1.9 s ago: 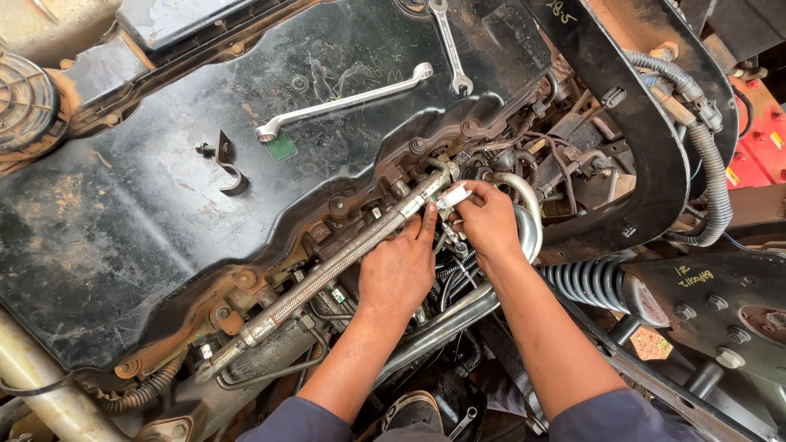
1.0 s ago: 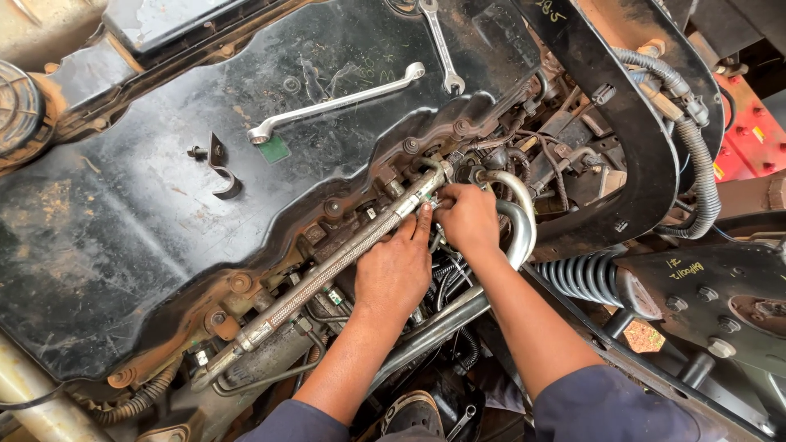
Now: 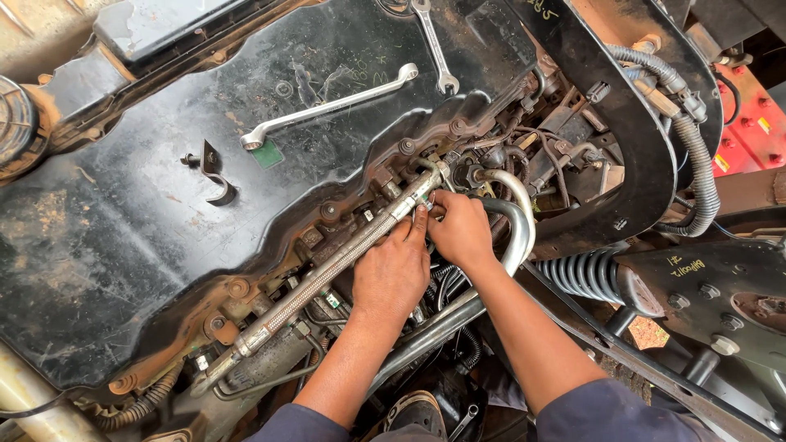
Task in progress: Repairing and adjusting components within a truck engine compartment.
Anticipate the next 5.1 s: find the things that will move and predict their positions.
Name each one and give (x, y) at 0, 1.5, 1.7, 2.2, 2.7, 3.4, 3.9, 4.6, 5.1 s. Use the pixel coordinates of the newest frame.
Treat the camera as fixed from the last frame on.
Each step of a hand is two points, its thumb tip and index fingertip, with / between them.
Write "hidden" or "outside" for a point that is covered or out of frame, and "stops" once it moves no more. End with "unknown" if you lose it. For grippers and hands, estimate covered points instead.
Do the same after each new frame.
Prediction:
white thread seal tape roll: (436, 211) (442, 215) (441, 210) hidden hidden hidden (431, 222) (431, 229) (434, 229)
left hand: (423, 251)/(419, 207) (419, 223)/(419, 204) (418, 229)/(415, 206) (421, 229)/(420, 219) (425, 232)/(414, 223) (427, 231)/(418, 219) (429, 228)/(418, 223) (425, 233)/(417, 230) (411, 250)/(414, 230)
right hand: (423, 215)/(431, 198) (430, 211)/(439, 199) (428, 215)/(440, 198) (443, 213)/(437, 200) (382, 236)/(373, 222) (436, 225)/(436, 210) (435, 246)/(427, 212) (438, 226)/(431, 218) (447, 214)/(437, 209)

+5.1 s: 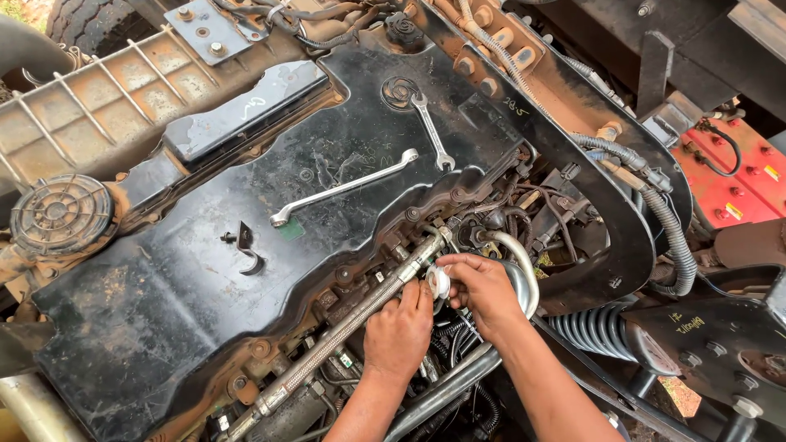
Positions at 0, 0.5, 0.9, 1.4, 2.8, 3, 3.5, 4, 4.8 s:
white thread seal tape roll: (438, 282) (440, 257) (447, 257) (441, 259) (432, 273) (431, 272) (425, 270) (431, 276) (426, 291)
left hand: (417, 304)/(419, 285) (419, 303)/(420, 291) (426, 303)/(419, 299) (420, 298)/(420, 279) (433, 283)/(421, 291) (424, 285)/(421, 290) (416, 287)/(415, 293) (444, 295)/(423, 284) (435, 301)/(416, 306)
right hand: (449, 269)/(440, 264) (454, 254)/(450, 240) (456, 256)/(452, 244) (452, 250)/(451, 244) (439, 277)/(431, 276) (436, 286)/(429, 283) (431, 283)/(433, 272) (433, 284)/(430, 280) (434, 293)/(431, 276)

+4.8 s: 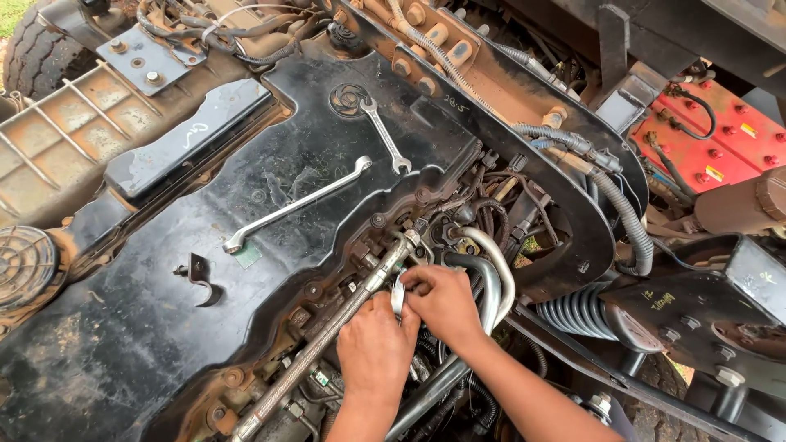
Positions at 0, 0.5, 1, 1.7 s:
white thread seal tape roll: (398, 296) (390, 304) (420, 249) (419, 261)
left hand: (406, 306)/(388, 312) (396, 319)/(378, 316) (432, 255)/(414, 252) (410, 301)/(393, 287)
right hand: (408, 296)/(403, 279) (404, 313)/(394, 282) (433, 257)/(426, 234) (434, 259)/(431, 249)

